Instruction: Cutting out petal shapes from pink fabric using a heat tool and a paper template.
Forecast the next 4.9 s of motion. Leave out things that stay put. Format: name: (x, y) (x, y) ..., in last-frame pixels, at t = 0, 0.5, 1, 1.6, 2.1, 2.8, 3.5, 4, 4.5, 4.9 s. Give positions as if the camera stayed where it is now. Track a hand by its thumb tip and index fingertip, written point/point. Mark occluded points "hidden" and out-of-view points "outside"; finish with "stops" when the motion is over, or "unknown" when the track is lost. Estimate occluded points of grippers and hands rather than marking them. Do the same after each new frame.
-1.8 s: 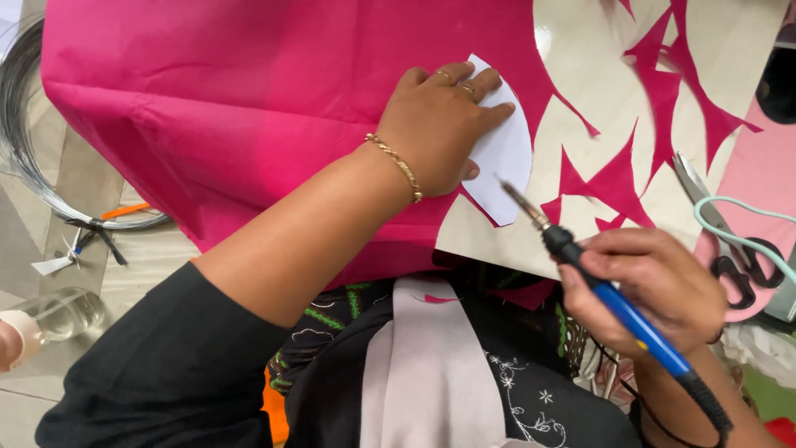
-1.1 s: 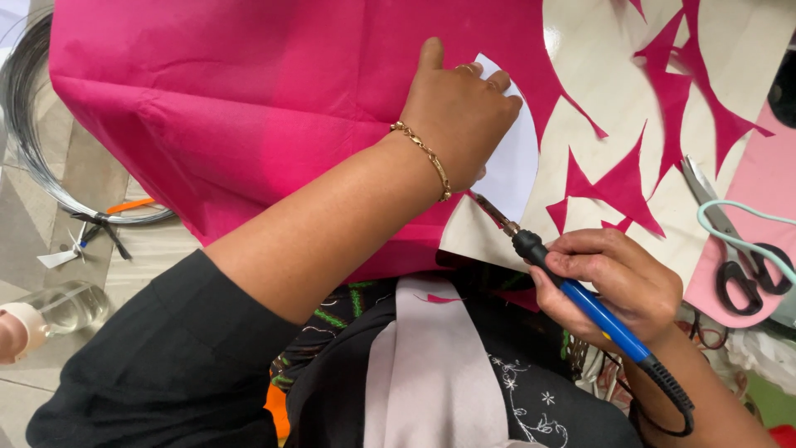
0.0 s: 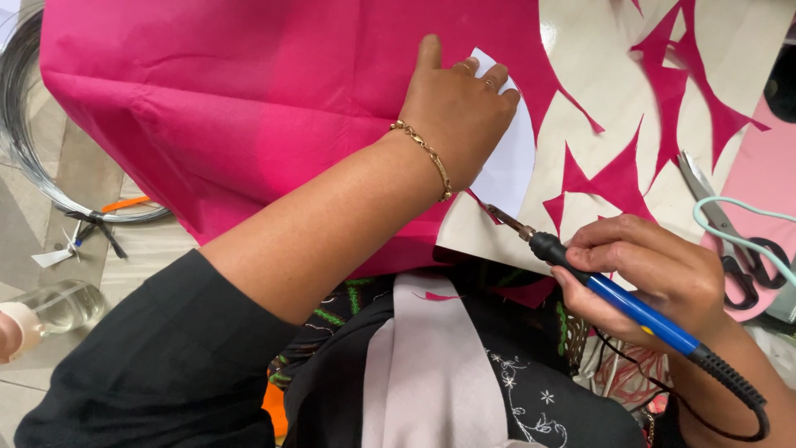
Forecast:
blue soldering iron: (599, 284) (603, 285) (611, 292) (606, 289) (607, 289) (616, 292) (622, 300) (630, 310) (648, 179) (586, 138)
left hand: (460, 157)/(504, 100) (495, 183)/(509, 96) (489, 194)/(518, 91) (486, 192)/(516, 93) (488, 191)/(519, 91) (488, 189)/(518, 91) (488, 190)/(518, 90) (487, 193)/(517, 90) (492, 189)/(516, 82) (489, 193)/(501, 93)
right hand: (551, 272)/(575, 260) (553, 271)/(577, 261) (564, 278)/(589, 267) (556, 274)/(581, 266) (559, 273)/(585, 266) (567, 279)/(595, 271) (574, 290)/(599, 279) (579, 298)/(604, 288) (555, 192)/(625, 167) (501, 155)/(565, 128)

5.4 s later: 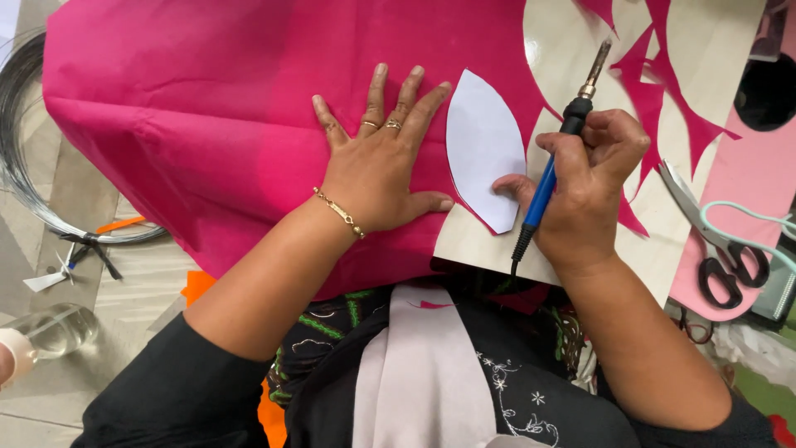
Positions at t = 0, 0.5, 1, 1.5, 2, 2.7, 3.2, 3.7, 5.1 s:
blue soldering iron: (562, 149) (559, 152) (568, 128) outside (579, 8) (542, 21) (541, 19) (545, 11) (543, 7)
white paper petal template: (484, 149) (487, 150) (482, 127) stops
left hand: (453, 206)/(446, 85) (472, 230)/(467, 106) (519, 210)/(479, 139) (530, 203)/(481, 151) (530, 200)/(484, 124) (533, 205)/(486, 123) (537, 208)/(485, 123) (539, 206)/(488, 120) (539, 205)/(489, 115)
right hand: (486, 170)/(543, 146) (487, 175)/(540, 147) (521, 149)/(542, 133) (553, 34)/outside (503, 56)/(529, 30) (479, 67)/(490, 49) (478, 65)/(493, 47) (477, 54)/(497, 36) (477, 54)/(493, 34)

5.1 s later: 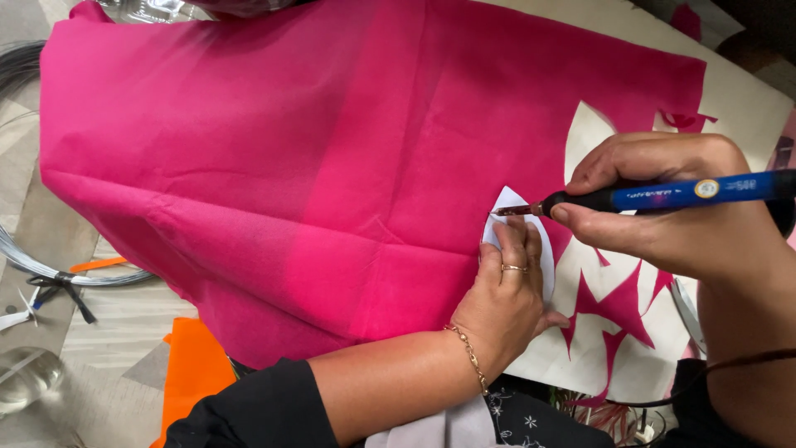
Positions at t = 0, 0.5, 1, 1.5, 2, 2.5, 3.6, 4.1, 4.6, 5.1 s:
blue soldering iron: (634, 198) (642, 193) (650, 183) (654, 173) (656, 168) (654, 186) (656, 189) (664, 191) (668, 207) (669, 218)
right hand: (556, 217)/(575, 202) (563, 202)/(585, 196) (566, 192)/(594, 177) (571, 180)/(599, 165) (573, 175)/(596, 159) (572, 192)/(598, 177) (572, 189)/(601, 176) (581, 192)/(611, 181) (591, 213)/(615, 193) (593, 222)/(619, 206)

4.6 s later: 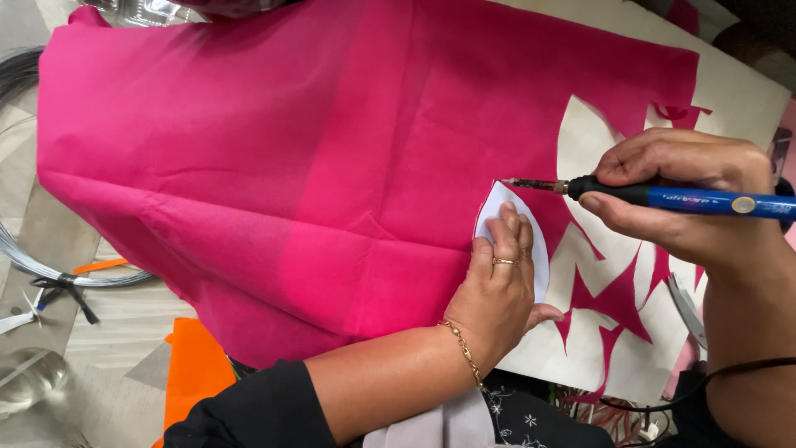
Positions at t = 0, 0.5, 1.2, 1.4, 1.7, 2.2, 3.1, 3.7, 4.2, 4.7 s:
blue soldering iron: (657, 197) (659, 208) (768, 273) outside (776, 213) (770, 205) stops
white paper petal template: (511, 228) (510, 229) (536, 267) (541, 264) (540, 268) (531, 288) (520, 300) (504, 310) (499, 331) (537, 369)
large pink fabric sheet: (318, 179) (318, 179) (318, 179) (318, 179) (318, 179) (318, 179) (308, 182) (306, 183) (298, 176) (298, 175)
cut pink fabric petal: hidden hidden hidden hidden hidden hidden (510, 217) (501, 222) (507, 238) (529, 287)
left hand: (561, 312)/(522, 221) (561, 312)/(522, 219) (557, 290)/(522, 220) (552, 284)/(519, 218) (552, 284)/(520, 220) (469, 206)/(482, 157) (489, 204)/(512, 160) (482, 207)/(506, 163) (492, 205)/(503, 162) (476, 273)/(473, 209)
right hand: (580, 204)/(603, 184) (583, 214)/(608, 197) (762, 256)/(766, 255) outside outside/(774, 192) (574, 332)/(586, 294) (481, 387)/(501, 324) (478, 332)/(504, 238) (466, 353)/(492, 260) (540, 418)/(519, 389)

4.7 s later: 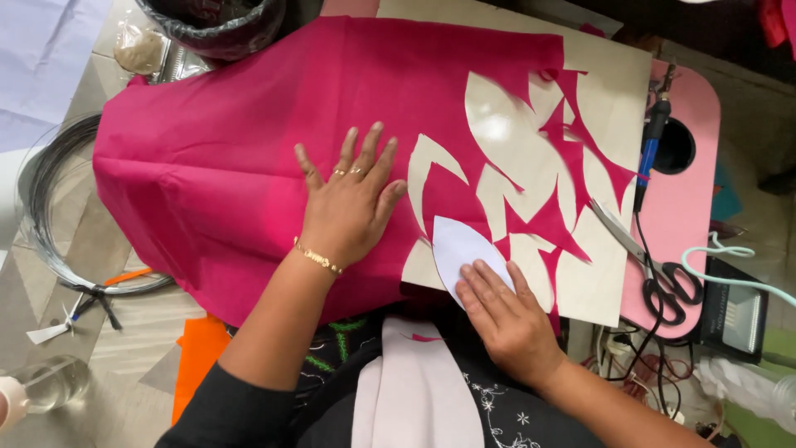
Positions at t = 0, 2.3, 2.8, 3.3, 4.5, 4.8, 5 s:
white paper petal template: (468, 261) hidden hidden (334, 304) (525, 175) (446, 166) (450, 162)
large pink fabric sheet: (280, 162) (295, 139) (295, 139) (295, 139) (309, 178) (291, 171) (291, 171)
cut pink fabric petal: (450, 197) outside outside outside stops
right hand: (476, 303)/(457, 283) outside outside (456, 318)/(450, 235) (547, 222)/(565, 195) (468, 193)/(471, 169) (472, 194)/(477, 163)

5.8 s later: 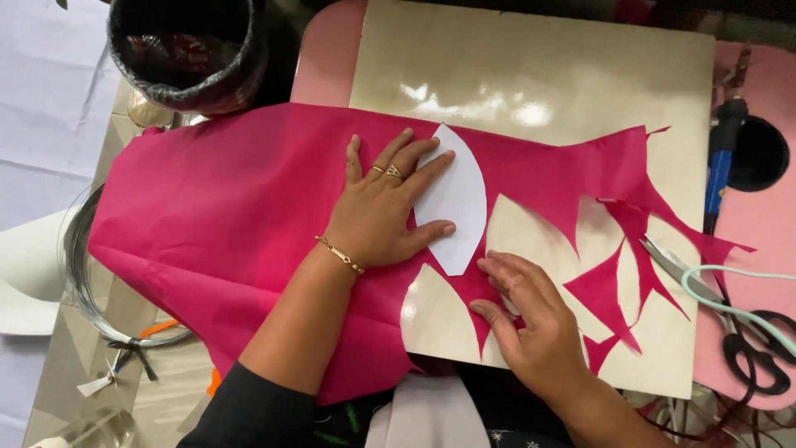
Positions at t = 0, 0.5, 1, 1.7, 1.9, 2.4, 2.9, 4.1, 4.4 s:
white paper petal template: (454, 199) (456, 201) (457, 202) (457, 203) (457, 203) (450, 228) (449, 242) stops
large pink fabric sheet: (292, 224) (292, 224) (292, 224) (292, 224) (292, 224) (274, 253) (270, 268) (262, 279) (262, 279)
left hand: (451, 227)/(450, 155) (457, 233)/(445, 162) (459, 235)/(447, 165) (459, 239)/(443, 170) (460, 237)/(443, 168) (454, 259)/(434, 189) (454, 273)/(431, 203) (453, 271)/(426, 205) (454, 272)/(425, 205)
right hand: (475, 301)/(480, 264) (476, 301)/(484, 262) (495, 299)/(516, 257) (502, 299)/(466, 276) (506, 304)/(461, 279) (500, 347)/(482, 325) (481, 354)/(477, 332) (473, 352)/(476, 324) (473, 351)/(478, 324)

